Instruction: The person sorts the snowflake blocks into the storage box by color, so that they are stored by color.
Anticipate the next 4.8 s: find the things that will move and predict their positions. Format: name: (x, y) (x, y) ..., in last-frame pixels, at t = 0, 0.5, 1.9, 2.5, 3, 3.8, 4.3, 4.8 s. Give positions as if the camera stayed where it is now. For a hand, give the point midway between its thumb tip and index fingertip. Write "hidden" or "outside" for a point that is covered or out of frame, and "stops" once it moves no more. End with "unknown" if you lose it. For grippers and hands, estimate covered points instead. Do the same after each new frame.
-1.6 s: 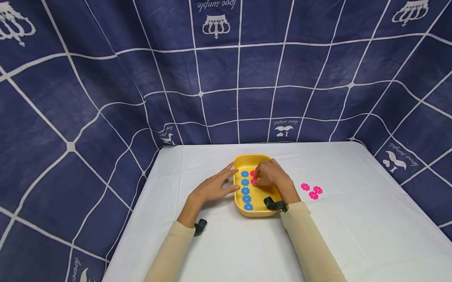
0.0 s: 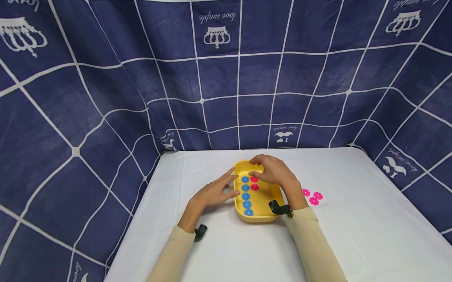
right hand: (248, 171) (249, 171) (285, 174) (297, 173) (303, 173) (306, 185) (305, 191) (306, 193)

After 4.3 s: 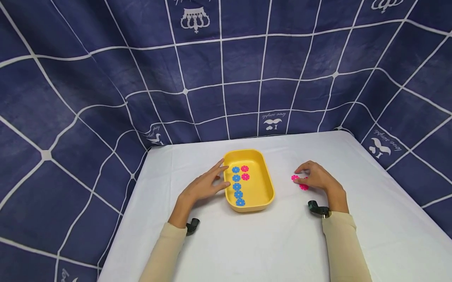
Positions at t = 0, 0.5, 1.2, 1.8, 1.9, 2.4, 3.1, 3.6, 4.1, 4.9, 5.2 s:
pink snowflake block: (295, 179) (295, 179) (295, 178) (294, 175) (294, 174) (296, 167) (296, 164) (291, 165) (281, 166) (261, 168) (256, 170)
right hand: (294, 179) (295, 181) (295, 181) (295, 178) (295, 176) (298, 170) (297, 166) (292, 166) (282, 167) (261, 171) (256, 172)

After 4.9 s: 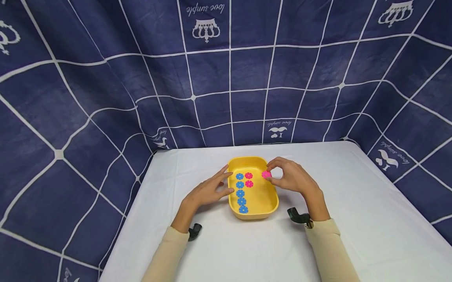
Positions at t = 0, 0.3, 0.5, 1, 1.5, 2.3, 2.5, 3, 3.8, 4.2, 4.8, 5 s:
pink snowflake block: (266, 175) (261, 177) (257, 178) (252, 182) (251, 185) (250, 191) stops
right hand: (265, 177) (261, 179) (258, 180) (251, 184) (251, 188) (248, 194) (248, 194) (249, 194) (247, 191) (249, 183) (252, 175) (252, 175)

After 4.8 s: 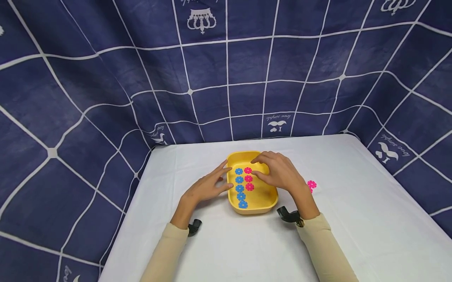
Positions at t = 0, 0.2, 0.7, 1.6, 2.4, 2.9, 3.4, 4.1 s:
right hand: (251, 171) (251, 170) (257, 168) (275, 162) (295, 158) (308, 156) (316, 156) (316, 167)

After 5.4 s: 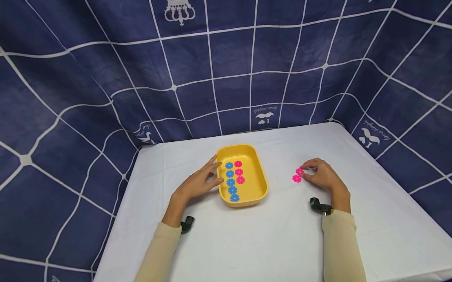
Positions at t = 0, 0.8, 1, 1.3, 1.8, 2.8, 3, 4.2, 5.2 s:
pink snowflake block: (300, 172) (299, 171) (299, 171) (299, 170) (300, 165) (298, 158) (296, 159) (267, 162) (248, 168)
right hand: (301, 173) (300, 173) (299, 172) (300, 171) (301, 167) (299, 158) (297, 159) (268, 163) (247, 170)

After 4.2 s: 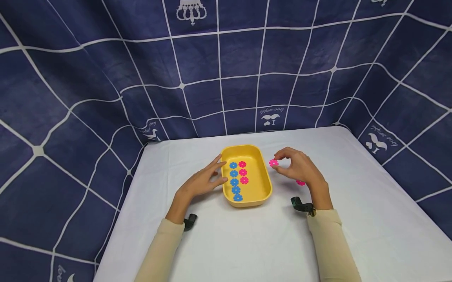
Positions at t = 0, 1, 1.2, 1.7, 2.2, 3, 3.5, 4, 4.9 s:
pink snowflake block: (273, 163) (254, 169) (250, 171) (247, 173) (246, 178) (245, 184) (245, 187) stops
right hand: (273, 164) (253, 170) (249, 172) (246, 175) (245, 180) (242, 187) (243, 190) (244, 191) (241, 185)

